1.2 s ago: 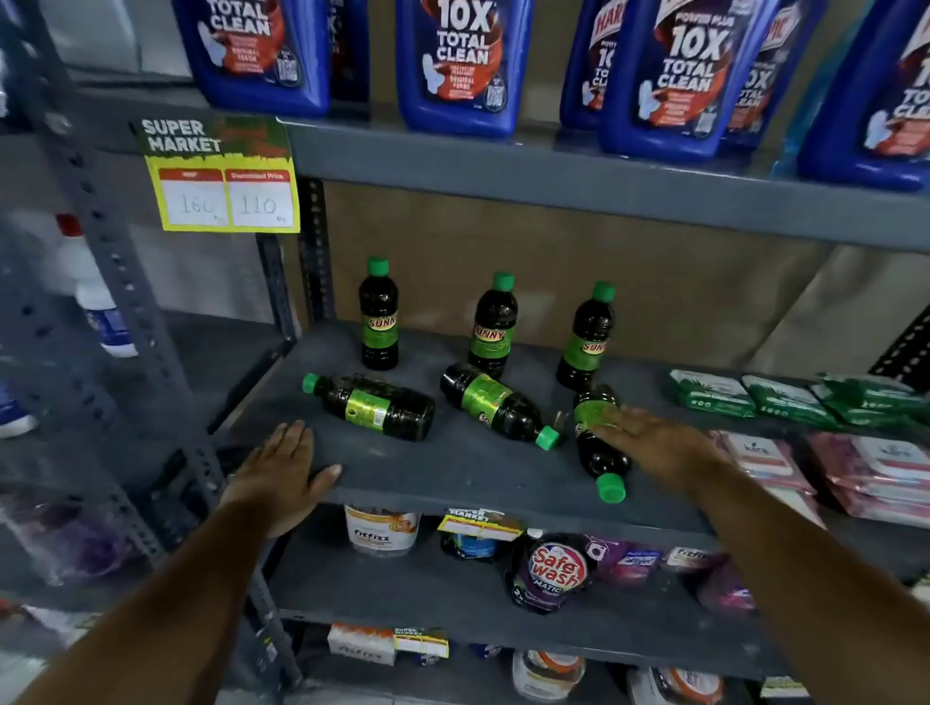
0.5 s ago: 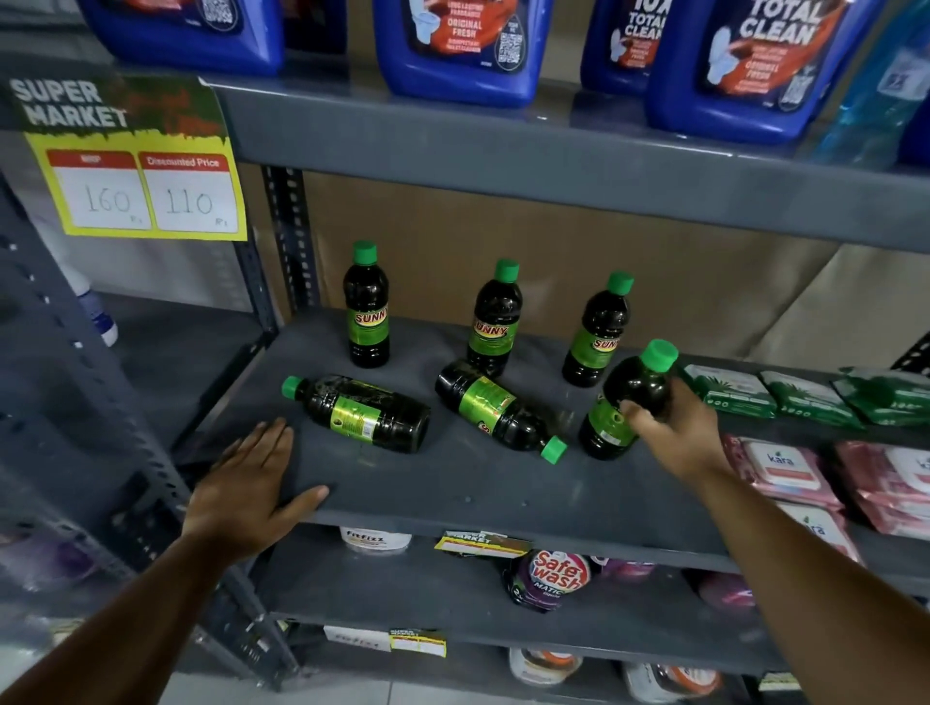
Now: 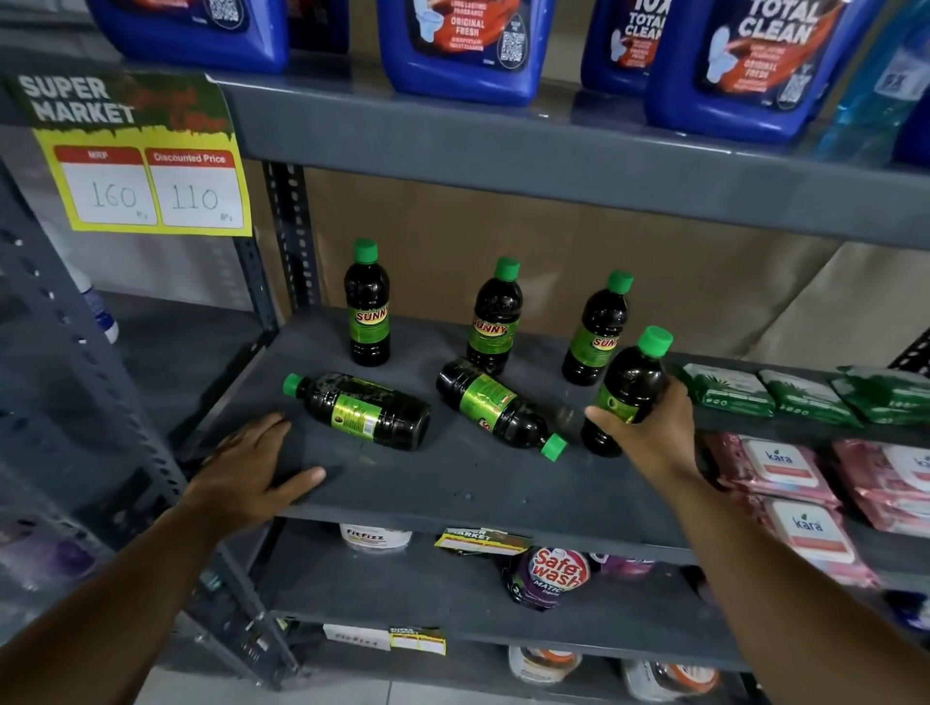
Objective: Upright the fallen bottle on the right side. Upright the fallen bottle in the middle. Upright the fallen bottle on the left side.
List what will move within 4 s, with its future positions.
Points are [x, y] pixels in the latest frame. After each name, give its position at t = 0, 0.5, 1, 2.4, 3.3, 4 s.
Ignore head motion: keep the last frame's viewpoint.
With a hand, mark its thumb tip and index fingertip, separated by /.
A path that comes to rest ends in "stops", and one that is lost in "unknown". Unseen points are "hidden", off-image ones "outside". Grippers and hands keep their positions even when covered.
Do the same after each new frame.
dark Sunny bottle with green cap: [496, 407] [496, 407] [496, 407] [500, 386] stops
dark Sunny bottle with green cap: [362, 411] [362, 411] [362, 411] [362, 411] [350, 410] [367, 371]
right hand: [591, 414]/[632, 383] [603, 404]/[649, 383] [597, 427]/[629, 392] [492, 375]/[528, 300] [372, 452]/[377, 375] [338, 421]/[371, 375]

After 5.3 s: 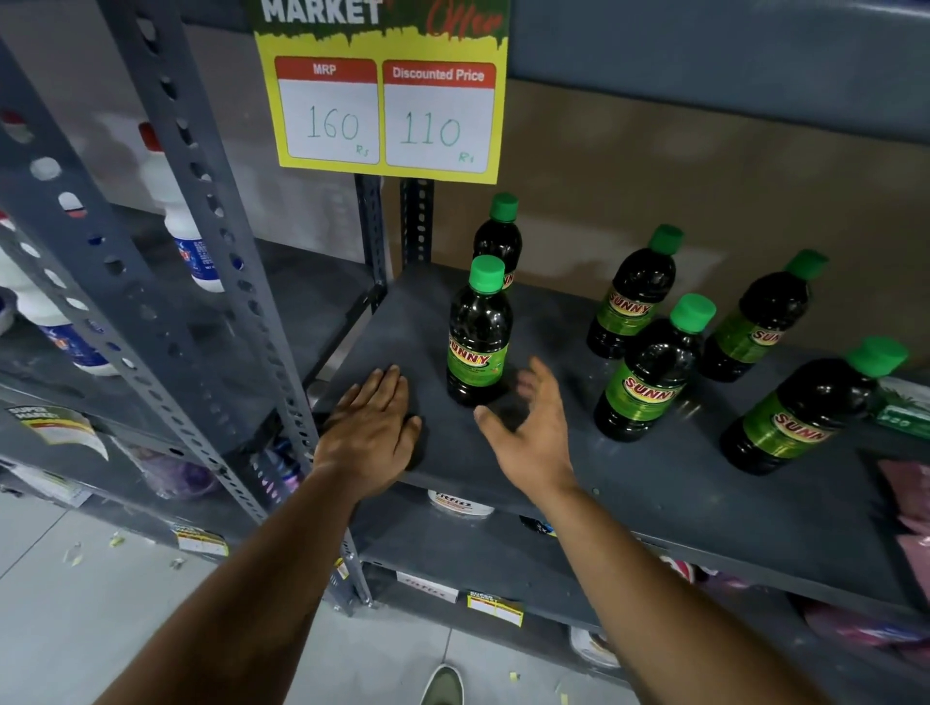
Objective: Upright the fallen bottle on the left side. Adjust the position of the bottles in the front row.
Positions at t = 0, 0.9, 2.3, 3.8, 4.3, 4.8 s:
dark Sunny bottle with green cap: [802, 411] [807, 456] [811, 479] stops
dark Sunny bottle with green cap: [650, 374] [650, 374] [651, 376] [657, 432] stops
dark Sunny bottle with green cap: [478, 336] [478, 336] [478, 336] [481, 336] [475, 405] [472, 402]
right hand: [475, 412]/[525, 364] [720, 488]/[778, 480] [588, 424]/[637, 404] [455, 399]/[479, 370] [452, 466]/[473, 432] [451, 468]/[473, 410]

